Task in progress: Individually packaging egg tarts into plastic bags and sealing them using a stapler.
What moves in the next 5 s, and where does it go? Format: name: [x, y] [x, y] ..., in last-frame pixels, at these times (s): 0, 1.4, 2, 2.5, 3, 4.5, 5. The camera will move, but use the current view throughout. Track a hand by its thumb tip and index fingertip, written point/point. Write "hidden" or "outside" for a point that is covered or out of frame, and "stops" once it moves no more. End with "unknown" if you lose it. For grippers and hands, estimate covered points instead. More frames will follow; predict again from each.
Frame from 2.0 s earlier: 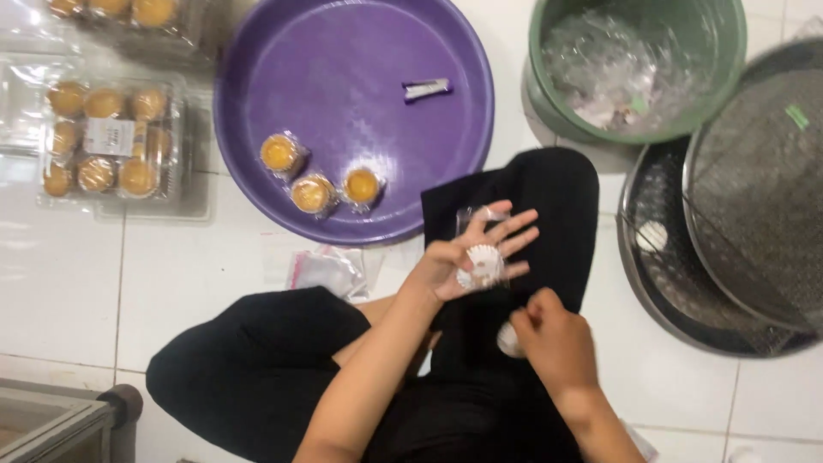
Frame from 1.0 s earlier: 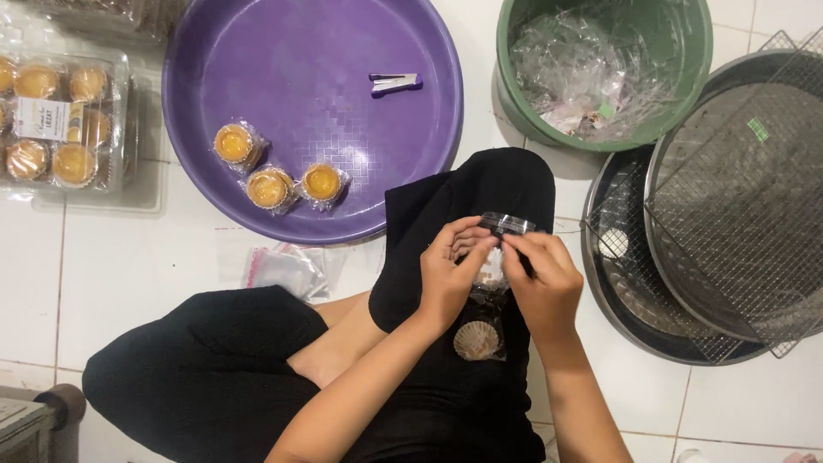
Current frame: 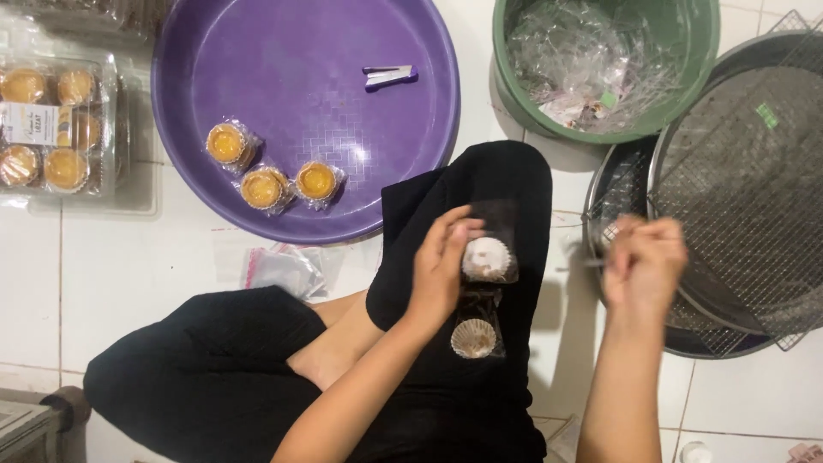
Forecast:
bagged egg tart in white paper cup: [486, 258] [500, 243] [509, 243] stops
bagged egg tart in brownish paper cup: [473, 337] [473, 337] [473, 337] [466, 335] [469, 342] [488, 314] [489, 314]
left hand: [462, 227]/[471, 210] [480, 227]/[491, 229] [453, 253]/[467, 225] [455, 307]/[465, 300] [456, 314]/[467, 320] [450, 293]/[465, 293] [473, 306]/[474, 301]
right hand: [619, 250]/[645, 239] [523, 234]/[528, 231] [546, 244]/[550, 229] [469, 308]/[463, 307] [463, 313]/[467, 311] [650, 295]/[654, 306] [505, 309]/[511, 289]

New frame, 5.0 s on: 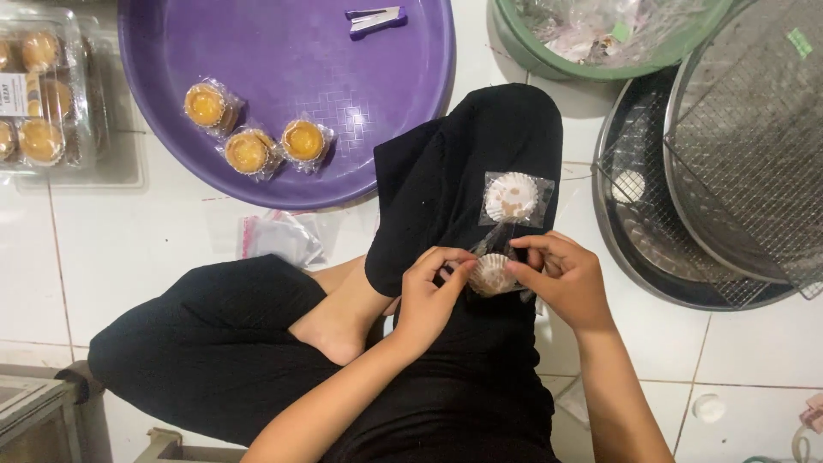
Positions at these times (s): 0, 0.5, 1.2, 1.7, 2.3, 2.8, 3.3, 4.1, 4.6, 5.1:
bagged egg tart in brownish paper cup: [492, 273] [490, 265] [506, 257] [531, 230] [440, 152] [386, 199] [227, 105] [273, 88] [260, 138] [244, 127]
left hand: [472, 262]/[474, 257] [466, 246]/[467, 238] [479, 259]/[485, 255] [513, 247]/[497, 243] [417, 141]/[421, 137] [372, 157]/[401, 158] [212, 89]/[219, 97] [239, 152]/[211, 96] [271, 179]/[232, 140] [230, 115]/[208, 73]
right hand: [507, 264]/[513, 243] [514, 254]/[518, 234] [531, 245]/[525, 251] [553, 238]/[546, 240] [506, 232]/[526, 175] [398, 178]/[430, 196] [597, 15]/outside [275, 75]/[275, 67] [270, 124]/[274, 118] [299, 132]/[312, 123]

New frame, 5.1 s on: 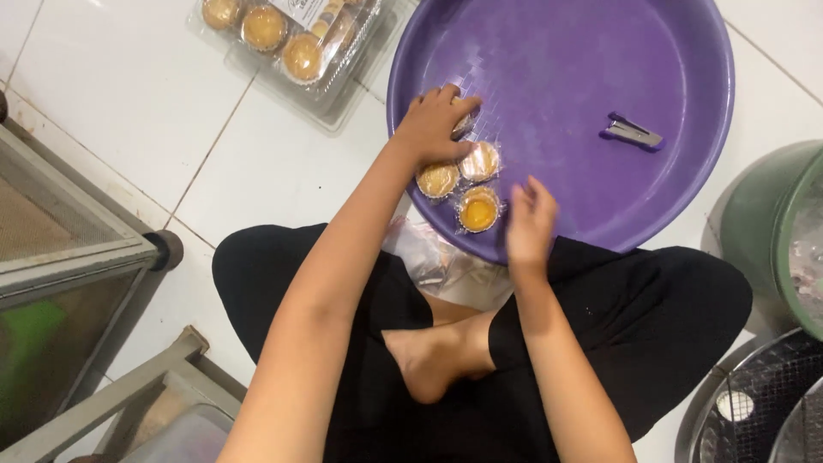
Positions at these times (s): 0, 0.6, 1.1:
left hand: [475, 145]/[480, 98] [406, 253]/[389, 209] [447, 266]/[447, 239]
right hand: [519, 194]/[525, 187] [441, 265]/[493, 256] [438, 265]/[461, 249]

